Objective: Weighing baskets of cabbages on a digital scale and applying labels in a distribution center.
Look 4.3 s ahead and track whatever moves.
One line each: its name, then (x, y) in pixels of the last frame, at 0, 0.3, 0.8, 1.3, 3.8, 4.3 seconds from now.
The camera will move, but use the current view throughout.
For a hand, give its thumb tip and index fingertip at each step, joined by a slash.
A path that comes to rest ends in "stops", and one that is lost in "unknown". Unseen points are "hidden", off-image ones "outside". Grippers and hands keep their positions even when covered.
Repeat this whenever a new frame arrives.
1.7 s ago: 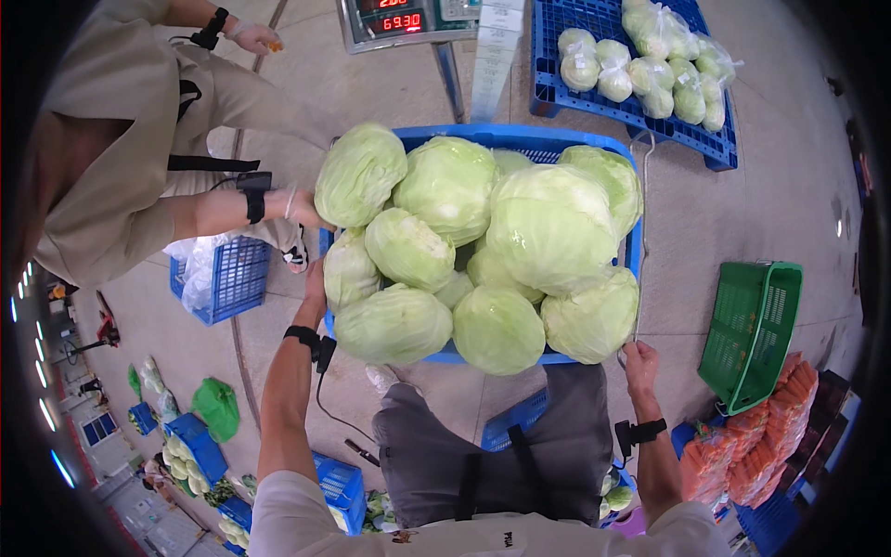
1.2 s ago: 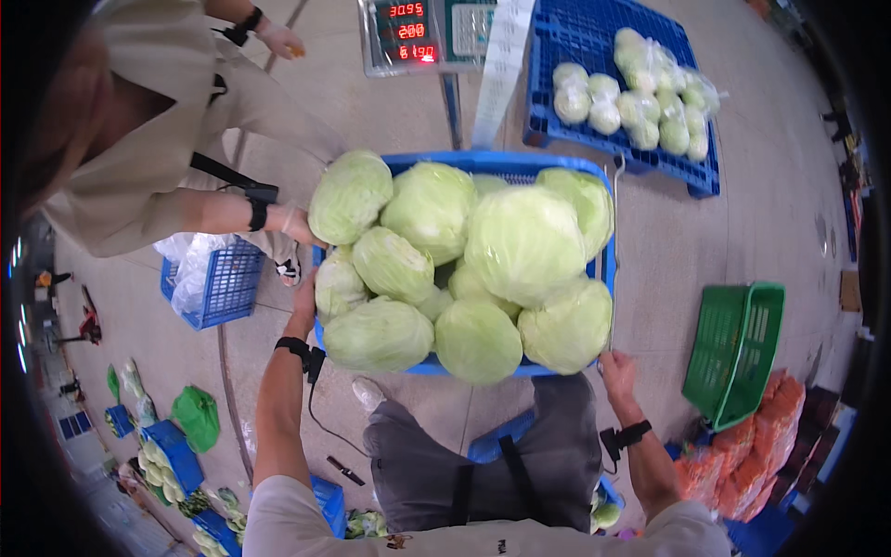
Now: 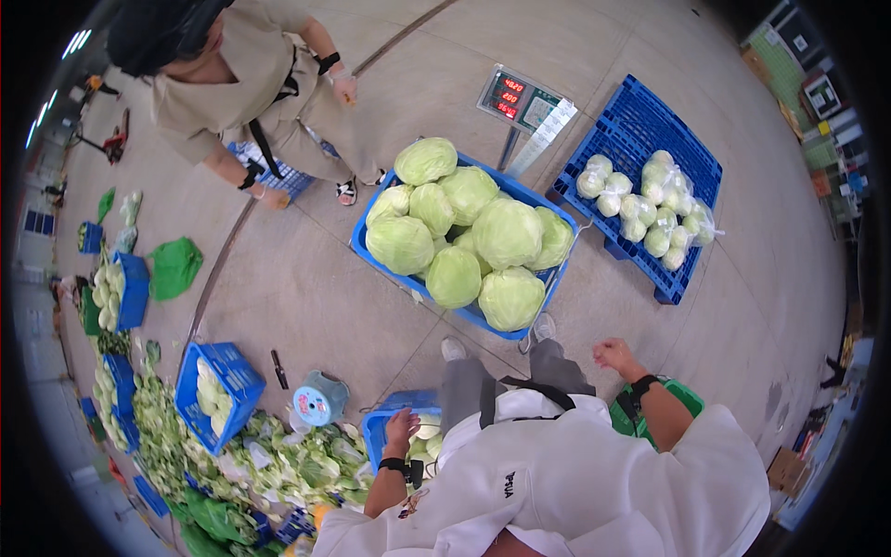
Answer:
left hand: (410, 410)/(411, 410) (444, 428)/(446, 429) (719, 492)/(726, 478) unknown
right hand: (598, 350)/(596, 352) (616, 312)/(614, 314) (664, 304)/(662, 307) stops

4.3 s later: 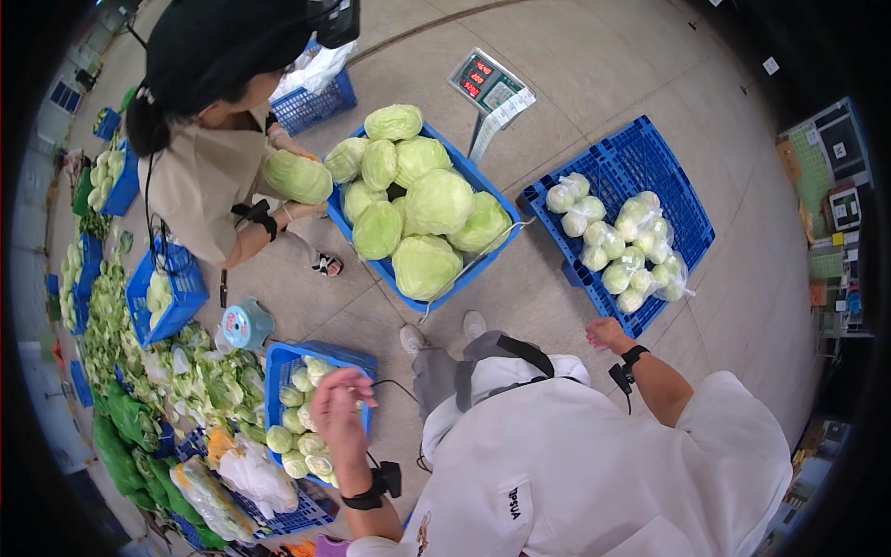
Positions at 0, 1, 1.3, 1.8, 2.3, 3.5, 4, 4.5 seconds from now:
left hand: (340, 386)/(351, 374) (410, 451)/(413, 454) (410, 453)/(412, 453) (412, 448)/(414, 449) (414, 452)/(416, 453) (420, 448)/(423, 448) (427, 455)/(429, 456) (436, 449)/(434, 446)
right hand: (589, 328)/(588, 331) (571, 379)/(571, 383) (561, 365)/(561, 367) (556, 357)/(554, 359) (553, 355)/(550, 356) (551, 354)/(548, 354) (553, 344)/(552, 345) (544, 312)/(544, 317)

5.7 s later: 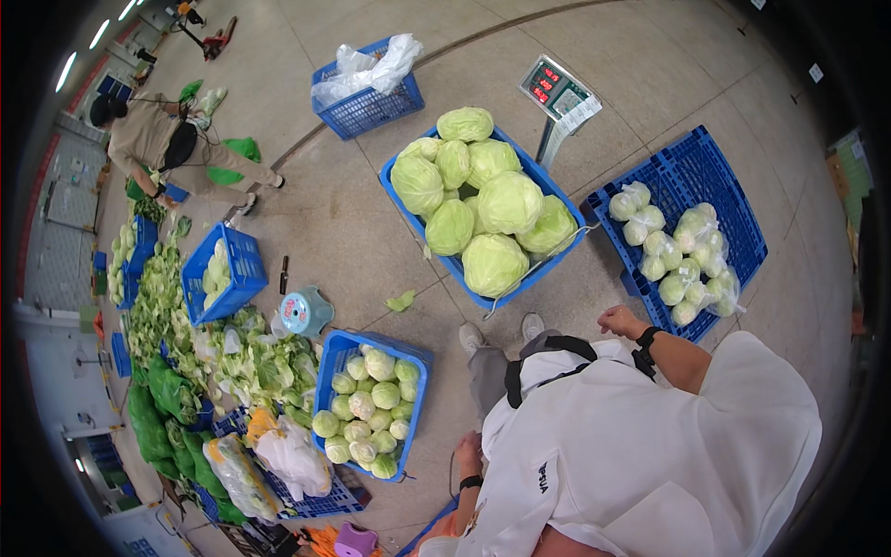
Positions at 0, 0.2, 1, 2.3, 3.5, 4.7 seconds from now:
left hand: (478, 434)/(476, 432) (479, 435)/(476, 432) (478, 433)/(476, 430) (478, 431)/(478, 430) (471, 424)/(475, 424) (402, 374)/(405, 378)
right hand: (602, 323)/(601, 326) (602, 323)/(601, 326) (599, 321)/(600, 325) (600, 319)/(600, 324) (602, 321)/(601, 323) (561, 396)/(559, 400)

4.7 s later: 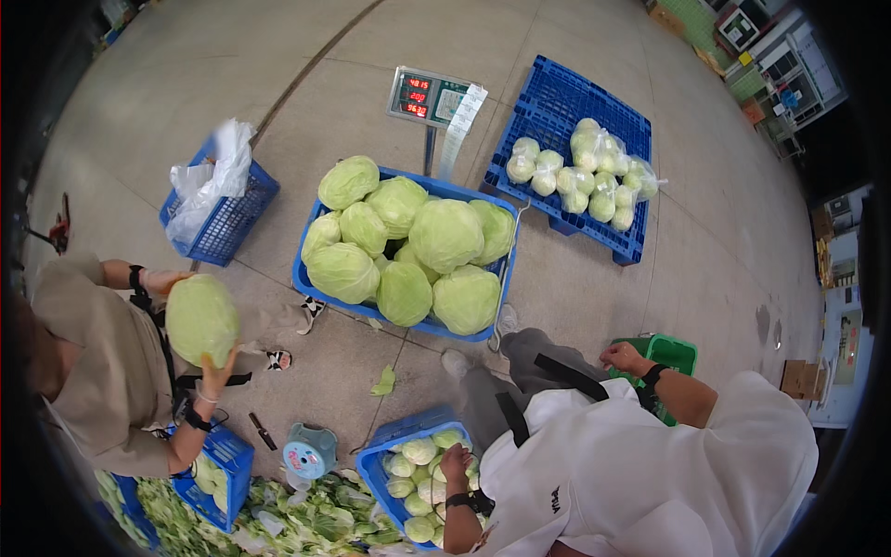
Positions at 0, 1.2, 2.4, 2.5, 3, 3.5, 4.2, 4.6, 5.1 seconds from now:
left hand: (459, 447)/(462, 447) (497, 450)/(498, 450) (500, 453)/(502, 453) unknown
right hand: (604, 358)/(604, 361) (575, 323)/(574, 325) (572, 320)/(570, 323) (572, 320)/(570, 322) (572, 319)/(570, 322) (572, 319)/(571, 323) (574, 316)/(577, 320) (574, 311)/(575, 314) (579, 310)/(579, 312)

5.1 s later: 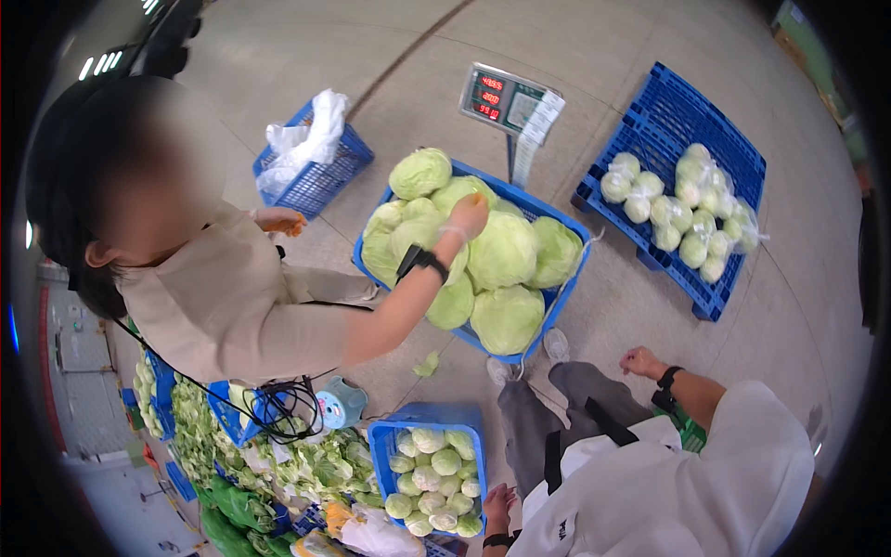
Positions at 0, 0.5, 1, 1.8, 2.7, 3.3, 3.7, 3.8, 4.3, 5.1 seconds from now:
right hand: (623, 366)/(623, 367) (596, 237)/(591, 214) (562, 210)/(547, 179) (585, 253)/(575, 222) (584, 246)/(574, 215) (584, 247)/(575, 216) (586, 249)/(578, 218) (587, 250)/(580, 219) (599, 273)/(593, 242) (632, 349)/(629, 327)

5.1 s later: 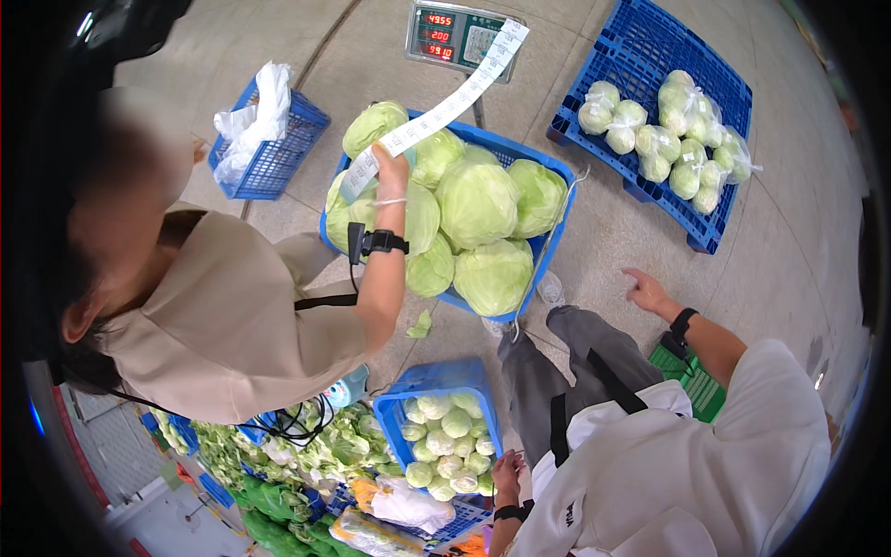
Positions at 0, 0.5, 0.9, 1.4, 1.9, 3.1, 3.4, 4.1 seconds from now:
right hand: (632, 296)/(626, 272) (653, 340)/(651, 320) (650, 324)/(646, 304) (652, 318)/(648, 299) (651, 318)/(647, 300) (651, 322)/(646, 303) (651, 323)/(647, 305) (647, 327)/(644, 311)

